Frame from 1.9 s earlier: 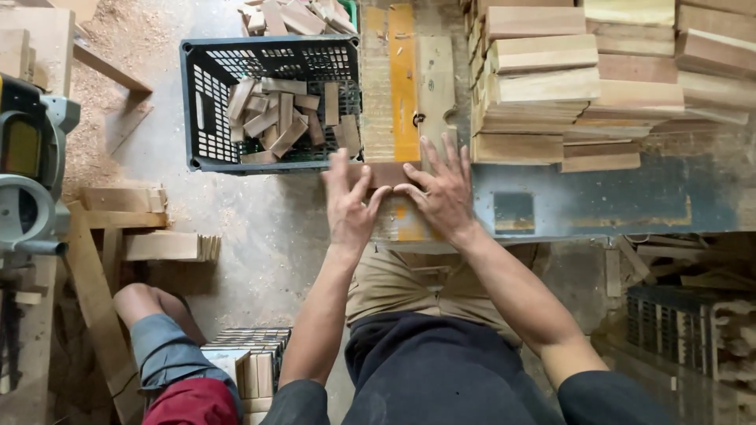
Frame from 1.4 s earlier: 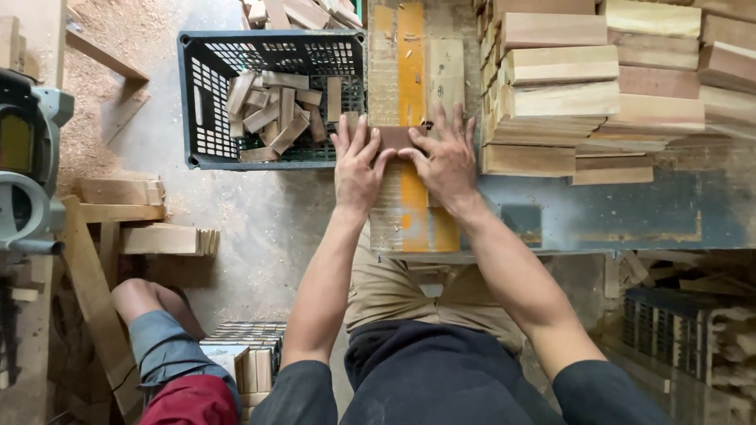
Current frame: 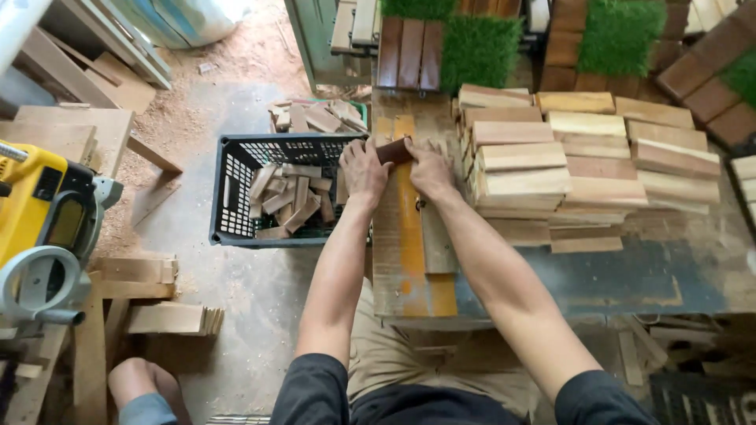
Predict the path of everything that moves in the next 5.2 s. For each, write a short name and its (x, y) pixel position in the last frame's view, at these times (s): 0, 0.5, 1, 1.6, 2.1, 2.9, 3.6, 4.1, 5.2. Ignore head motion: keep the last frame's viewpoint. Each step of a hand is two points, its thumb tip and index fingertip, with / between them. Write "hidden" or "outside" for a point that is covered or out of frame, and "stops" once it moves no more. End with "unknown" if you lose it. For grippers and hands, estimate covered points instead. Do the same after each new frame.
dark brown wooden slat: (385, 153) (386, 206) (382, 261) (391, 218) (395, 204) (389, 150) (383, 195) (356, 199) (272, 190)
left hand: (392, 167)/(370, 140) (391, 211)/(372, 202) (365, 263)/(363, 247) (395, 228)/(387, 210) (396, 210)/(388, 191) (388, 162)/(385, 140) (337, 194)/(351, 184) (322, 232)/(318, 215) (506, 262)/(476, 221)
right hand: (414, 160)/(405, 139) (397, 239)/(405, 200) (402, 276)/(407, 255) (404, 227)/(405, 211) (401, 210)/(403, 193) (400, 153)/(399, 135) (428, 191)/(428, 181) (395, 241)/(394, 204) (543, 265)/(557, 235)

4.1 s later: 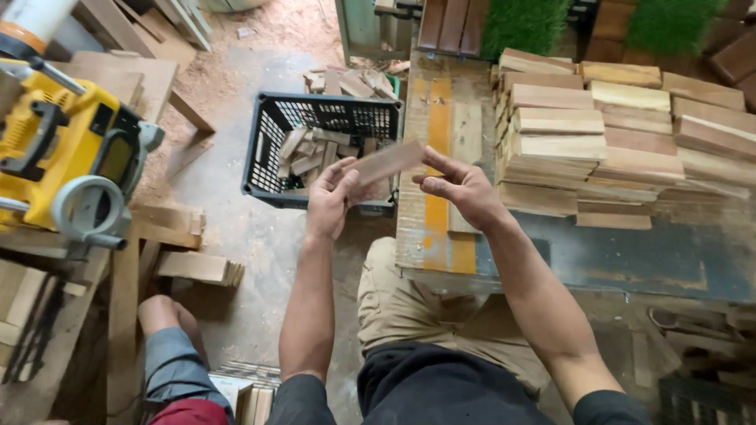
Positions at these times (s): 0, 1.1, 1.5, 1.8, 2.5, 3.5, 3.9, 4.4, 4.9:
dark brown wooden slat: (383, 164) (302, 151) stops
tan wooden slat: (537, 199) (532, 196) (481, 191) (417, 203) (419, 202) (421, 138) (428, 104) (411, 93) (402, 167)
left hand: (354, 173)/(352, 158) (529, 223)/(503, 181) (464, 204)/(457, 181) (403, 206)/(389, 189) (420, 205)/(412, 187) (426, 145)/(416, 127) (429, 109)/(419, 96) (407, 97)/(403, 89) (403, 164)/(379, 143)
right hand: (425, 183)/(427, 148) (567, 227)/(584, 199) (513, 214)/(525, 200) (448, 206)/(456, 197) (426, 210)/(439, 193) (431, 140)/(438, 129) (437, 109)/(445, 92) (456, 112)/(462, 97) (410, 195)/(425, 152)

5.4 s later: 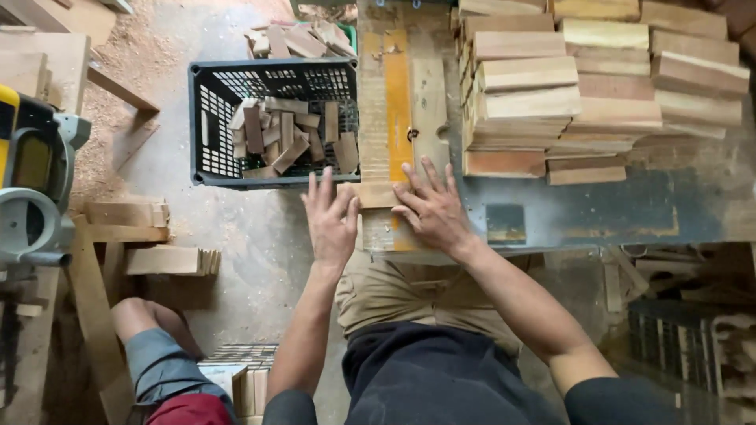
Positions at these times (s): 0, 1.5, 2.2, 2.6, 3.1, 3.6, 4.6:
tan wooden slat: (376, 195) (383, 124) (377, 68) (364, 108) (298, 135) (278, 140) (278, 140)
pale cream wooden slat: (530, 104) (530, 104) (530, 104) (530, 104) (530, 104) (530, 104) (514, 128)
left hand: (358, 198)/(355, 188) (381, 121)/(369, 103) (367, 67)/(363, 56) (322, 92)/(329, 100) (266, 155)/(258, 148) (381, 156)/(373, 145) (492, 147)/(480, 114)
right hand: (391, 210)/(392, 186) (389, 121)/(390, 104) (388, 64)/(388, 46) (380, 94)/(384, 62) (320, 132)/(320, 102) (487, 170)/(489, 154) (555, 149)/(578, 125)

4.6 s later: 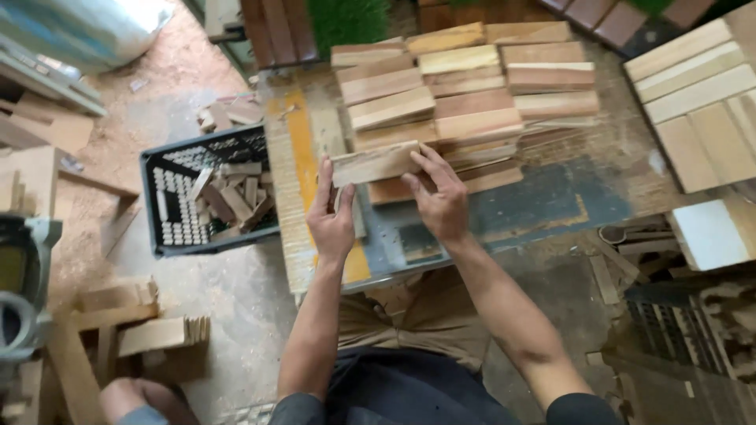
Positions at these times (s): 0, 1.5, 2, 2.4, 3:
pale cream wooden slat: (376, 163) (293, 191) (288, 190) (289, 188) (288, 174)
left hand: (350, 185)/(325, 161) (289, 200)/(279, 192) (288, 198)/(279, 189) (289, 196)/(280, 187) (283, 182)/(279, 175)
right hand: (404, 175)/(414, 152) (292, 200)/(294, 185) (294, 197)/(295, 183) (294, 196)/(296, 181) (288, 178)/(292, 169)

